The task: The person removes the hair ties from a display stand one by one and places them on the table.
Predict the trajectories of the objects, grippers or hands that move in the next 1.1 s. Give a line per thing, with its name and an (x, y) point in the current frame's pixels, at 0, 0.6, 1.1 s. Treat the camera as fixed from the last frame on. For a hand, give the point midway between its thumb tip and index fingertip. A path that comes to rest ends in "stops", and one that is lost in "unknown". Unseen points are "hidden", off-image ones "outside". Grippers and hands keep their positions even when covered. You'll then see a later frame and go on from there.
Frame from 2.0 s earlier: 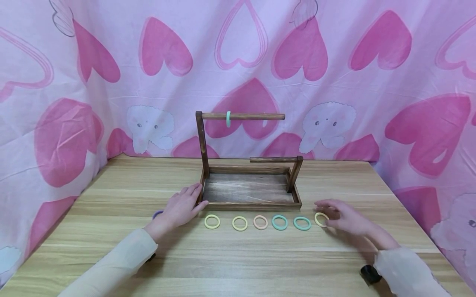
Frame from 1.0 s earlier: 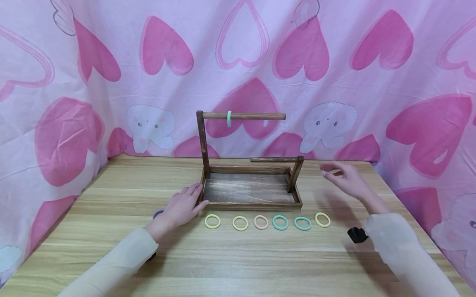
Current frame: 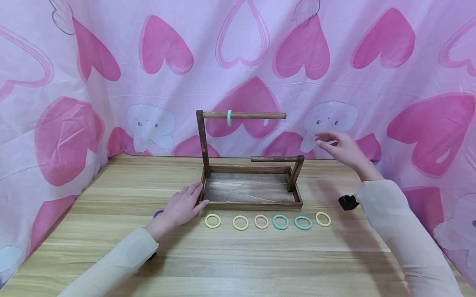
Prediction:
right hand: (318, 139) (308, 123) unknown

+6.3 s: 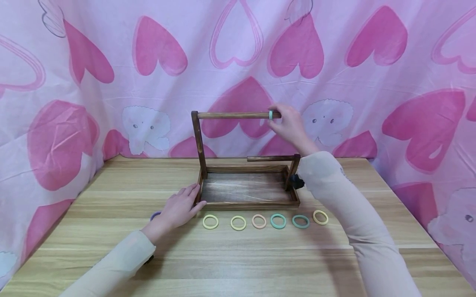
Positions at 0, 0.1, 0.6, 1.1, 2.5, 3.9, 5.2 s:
mint green hair tie: (271, 116) (272, 116) (278, 115) (284, 116) (308, 135) (325, 169) (336, 201)
right hand: (268, 114) (269, 114) (276, 114) (282, 115) (307, 134) (325, 167) (335, 200)

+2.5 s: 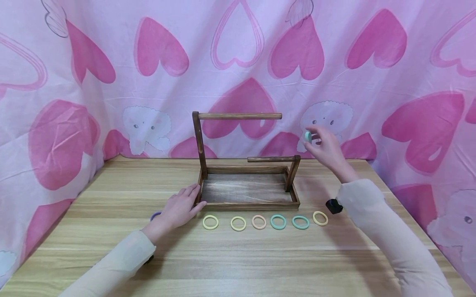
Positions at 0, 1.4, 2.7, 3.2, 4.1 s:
mint green hair tie: (308, 136) (325, 170) (336, 202) (338, 212) (338, 216)
right hand: (307, 135) (325, 168) (334, 201) (334, 211) (334, 213)

